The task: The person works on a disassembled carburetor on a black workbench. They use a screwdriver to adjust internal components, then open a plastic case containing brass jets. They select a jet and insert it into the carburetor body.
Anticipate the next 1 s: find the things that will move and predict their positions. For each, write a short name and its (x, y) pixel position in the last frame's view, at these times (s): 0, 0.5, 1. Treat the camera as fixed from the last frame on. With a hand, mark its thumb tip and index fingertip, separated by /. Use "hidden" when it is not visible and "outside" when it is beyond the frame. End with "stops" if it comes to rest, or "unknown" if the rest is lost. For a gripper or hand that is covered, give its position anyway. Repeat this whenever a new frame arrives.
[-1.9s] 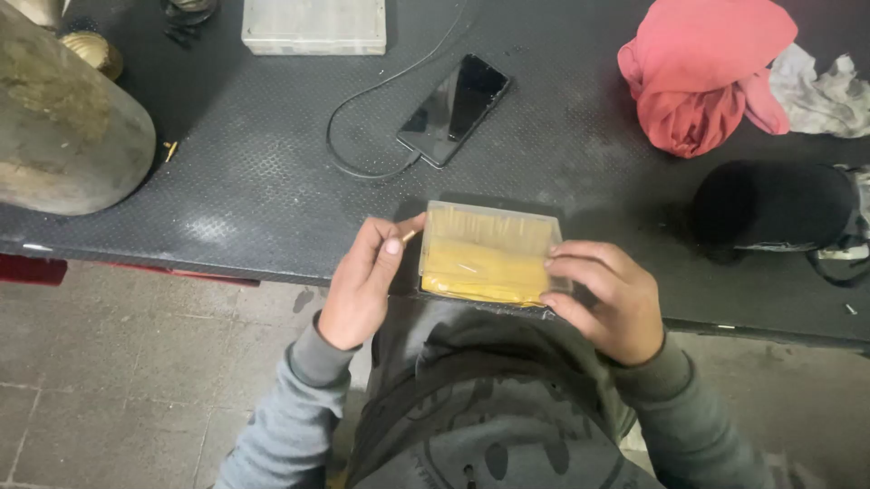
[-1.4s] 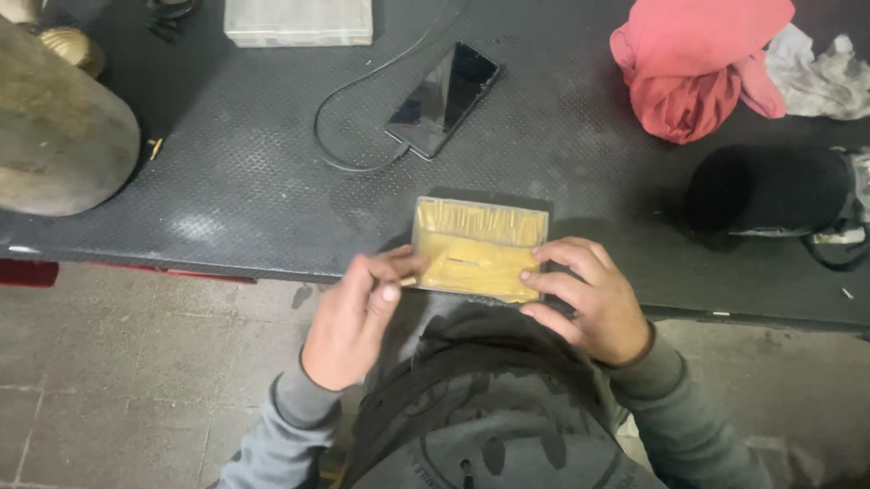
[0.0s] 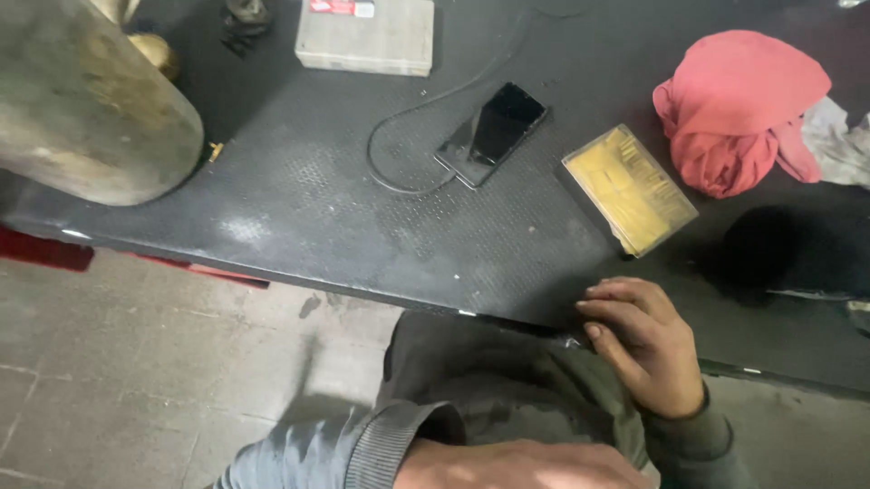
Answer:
small brass jet: (478, 311) (536, 335) (601, 362)
left hand: (585, 482)/(635, 470) outside (595, 360)/(570, 345)
right hand: (588, 328)/(586, 306) (613, 328)/(609, 313) (638, 390)/(624, 354)

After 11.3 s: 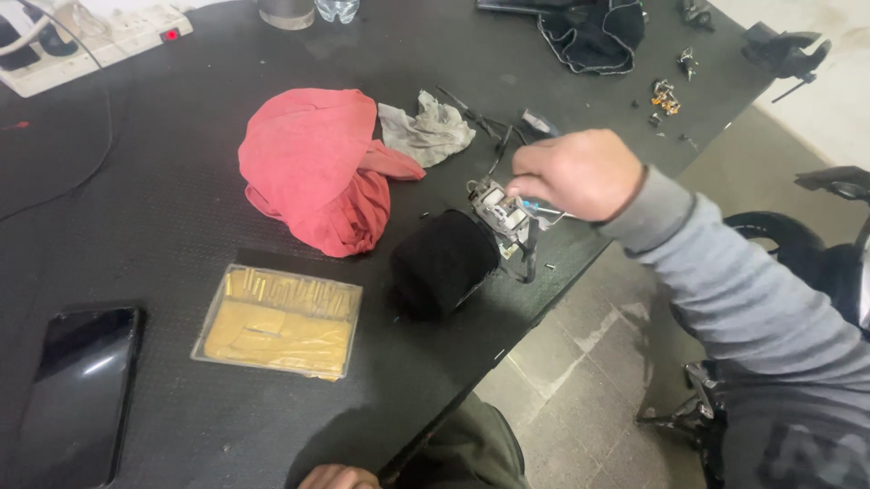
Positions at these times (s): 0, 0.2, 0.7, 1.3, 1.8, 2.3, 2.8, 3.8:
left hand: (355, 481)/(353, 476) (356, 479)/(358, 484) (354, 481)/(357, 487) outside outside outside (395, 487)/outside (396, 486)/outside
right hand: (507, 193)/(529, 181) (521, 199)/(513, 183) (509, 197)/(510, 189) (499, 203)/(514, 192) (515, 208)/(509, 196) (509, 205)/(513, 193) (506, 203)/(520, 187) (505, 207)/(510, 193)

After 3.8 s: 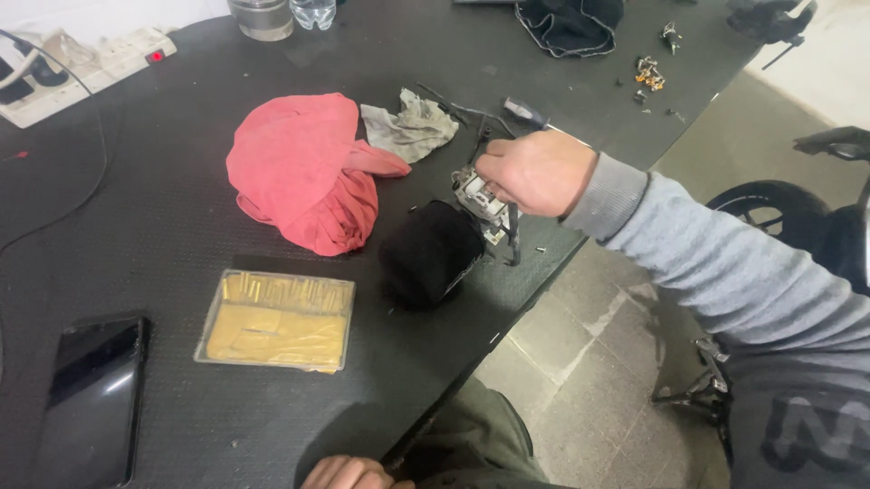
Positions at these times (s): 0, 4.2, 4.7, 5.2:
black and gray handled screwdriver: (530, 115) (555, 78) (534, 79) (545, 71)
carburetor with black air filter: (458, 231) (458, 231) (458, 231) (470, 208)
right hand: (491, 193)/(495, 178) (607, 49)/(539, 42) (573, 62)/(520, 43) (593, 34)/outside

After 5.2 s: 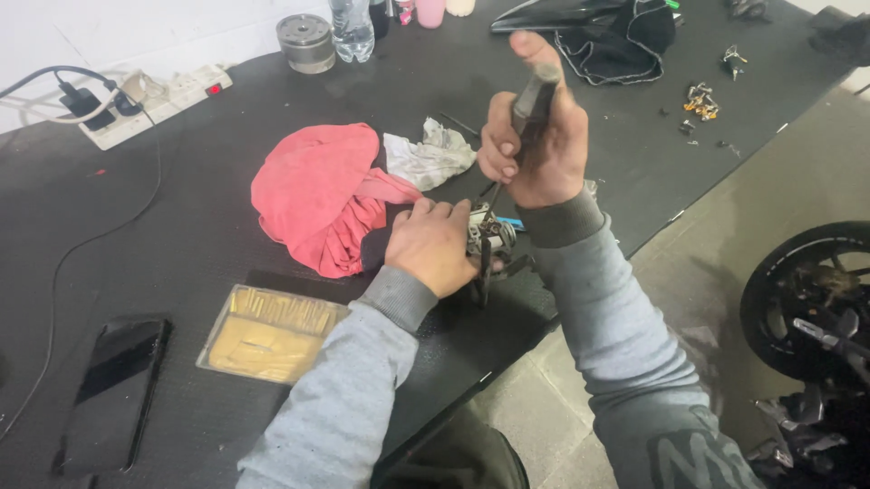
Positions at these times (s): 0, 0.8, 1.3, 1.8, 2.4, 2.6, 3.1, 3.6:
black and gray handled screwdriver: (525, 125) (526, 126) (531, 127) (527, 127) (566, 136) (742, 114) (607, 178) (730, 272)
red cloth rag: (322, 197) (322, 197) (322, 197) (322, 197) (322, 197) (351, 202) (334, 187) (259, 55)
carburetor with black air filter: (477, 244) (480, 244) (481, 245) (479, 248) (456, 268) stops
left hand: (497, 266)/(463, 206) (496, 264)/(474, 203) (497, 263)/(474, 205) (493, 260)/(471, 211) (476, 244)/(471, 186) (361, 192)/(354, 146) (312, 156)/(294, 158) outside/(140, 1)
right hand: (570, 91)/(517, 53) (563, 72)/(507, 97) (565, 76)/(508, 100) (560, 82)/(512, 100) (624, 90)/(580, 80) (781, 95)/(825, 50) (611, 195)/(614, 167) (635, 153)/(644, 93)

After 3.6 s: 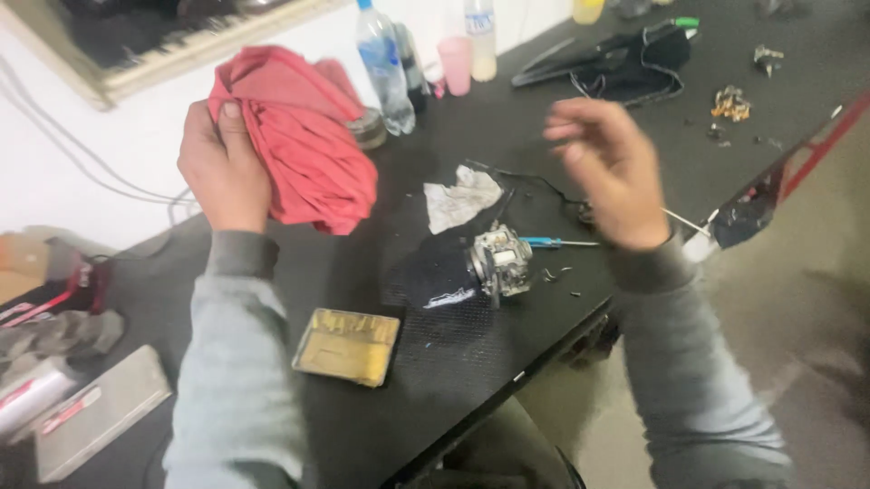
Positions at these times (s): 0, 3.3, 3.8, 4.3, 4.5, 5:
red cloth rag: (299, 140) (264, 450) (205, 482) (395, 406) (279, 218) (363, 267)
carburetor with black air filter: (472, 269) (472, 269) (472, 269) (472, 269) (472, 269) (466, 298)
right hand: (566, 155)/(563, 110) (312, 452)/(280, 413) (318, 487)/(302, 427) outside outside/(454, 482) (538, 324)/(544, 302)

